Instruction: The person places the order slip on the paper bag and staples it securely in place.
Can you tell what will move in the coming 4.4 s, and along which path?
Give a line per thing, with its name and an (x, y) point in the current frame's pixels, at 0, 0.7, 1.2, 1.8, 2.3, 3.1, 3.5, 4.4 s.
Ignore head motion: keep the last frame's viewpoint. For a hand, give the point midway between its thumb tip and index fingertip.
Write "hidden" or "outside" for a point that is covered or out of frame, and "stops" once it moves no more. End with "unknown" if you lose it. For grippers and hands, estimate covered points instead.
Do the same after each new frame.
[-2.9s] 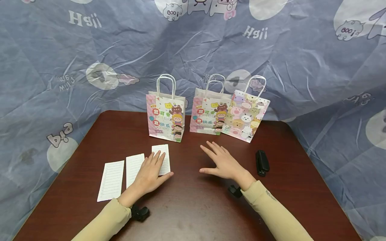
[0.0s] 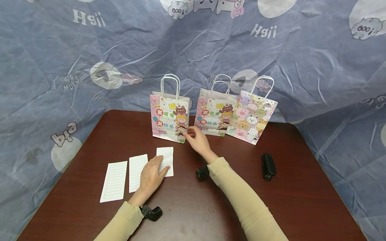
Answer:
pink cartoon paper bag with Chinese lettering: (169, 118) (170, 119) (169, 119) (170, 120) (173, 125) (178, 131) (180, 135) (184, 140)
white lined order slip: (165, 162) (168, 163) (164, 167) (166, 170) (166, 169) (174, 169) (173, 162) (178, 148)
left hand: (170, 162) (171, 165) (170, 166) (165, 163) (164, 163) (169, 160) (171, 154) (174, 143)
right hand: (189, 131) (188, 128) (187, 127) (190, 129) (192, 133) (198, 139) (200, 142) (204, 143)

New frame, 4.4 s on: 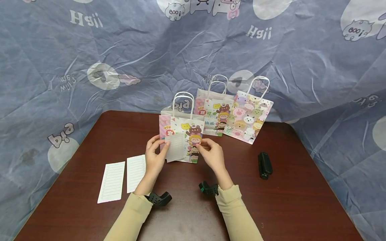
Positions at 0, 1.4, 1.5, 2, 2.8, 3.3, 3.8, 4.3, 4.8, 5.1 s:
pink cartoon paper bag with Chinese lettering: (182, 139) (188, 149) (188, 150) (192, 155) (198, 160) stops
white lined order slip: (176, 147) (188, 147) (188, 146) (192, 150) (197, 156) stops
left hand: (172, 143) (186, 143) (188, 143) (189, 144) (195, 148) (188, 147) (185, 143) (188, 142) (191, 145) (193, 146)
right hand: (202, 143) (208, 141) (208, 140) (213, 138) (215, 143) stops

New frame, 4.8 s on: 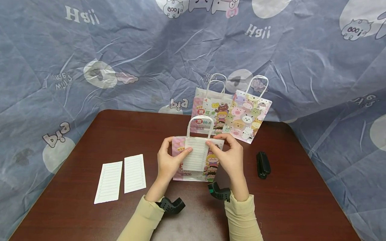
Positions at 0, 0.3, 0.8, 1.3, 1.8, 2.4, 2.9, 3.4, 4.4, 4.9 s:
right hand: (215, 140) (215, 140) (213, 142) (213, 143) (214, 142) (228, 139) (238, 137) (248, 138) (262, 144) (266, 148)

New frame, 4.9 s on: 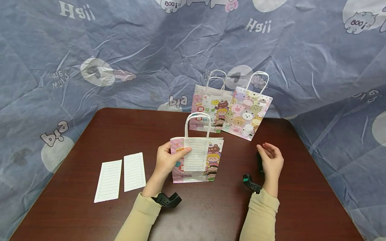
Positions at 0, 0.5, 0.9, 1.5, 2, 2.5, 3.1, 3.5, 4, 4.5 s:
black stapler: (262, 162) (262, 162) (263, 162) (263, 161) (262, 161) (263, 157) (262, 150) (261, 147) (261, 144) (255, 140)
right hand: (267, 145) (272, 148) (269, 150) (268, 152) (267, 152) (267, 148) (267, 142) (265, 139) (264, 135) (258, 132)

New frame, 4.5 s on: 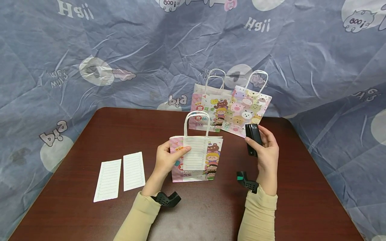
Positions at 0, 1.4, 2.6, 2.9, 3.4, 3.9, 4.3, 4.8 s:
pink cartoon paper bag with Chinese lettering: hidden (196, 160) (203, 168) (204, 170) (206, 172) stops
white lined order slip: hidden (196, 155) (204, 163) (206, 164) (208, 166) stops
black stapler: (254, 139) (240, 141) (226, 144) (225, 145) (222, 145) (218, 145) stops
right hand: (257, 131) (242, 131) (231, 134) (232, 136) (226, 136) (220, 137) stops

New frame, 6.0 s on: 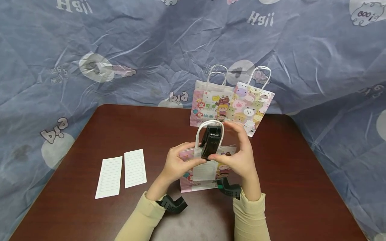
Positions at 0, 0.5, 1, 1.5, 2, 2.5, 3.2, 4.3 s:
pink cartoon paper bag with Chinese lettering: (205, 169) (202, 168) (202, 168) (202, 168) (202, 169) (199, 167) (200, 172) (197, 171)
white lined order slip: (206, 165) (203, 164) (202, 164) (202, 164) (203, 164) (200, 163) (201, 167) (198, 167)
black stapler: (211, 142) (207, 140) (205, 139) (204, 139) (203, 138) (201, 137) (202, 140) (200, 141)
right hand: (222, 138) (213, 151) (211, 152) (210, 151) (210, 150) (208, 149) (207, 154) (205, 152)

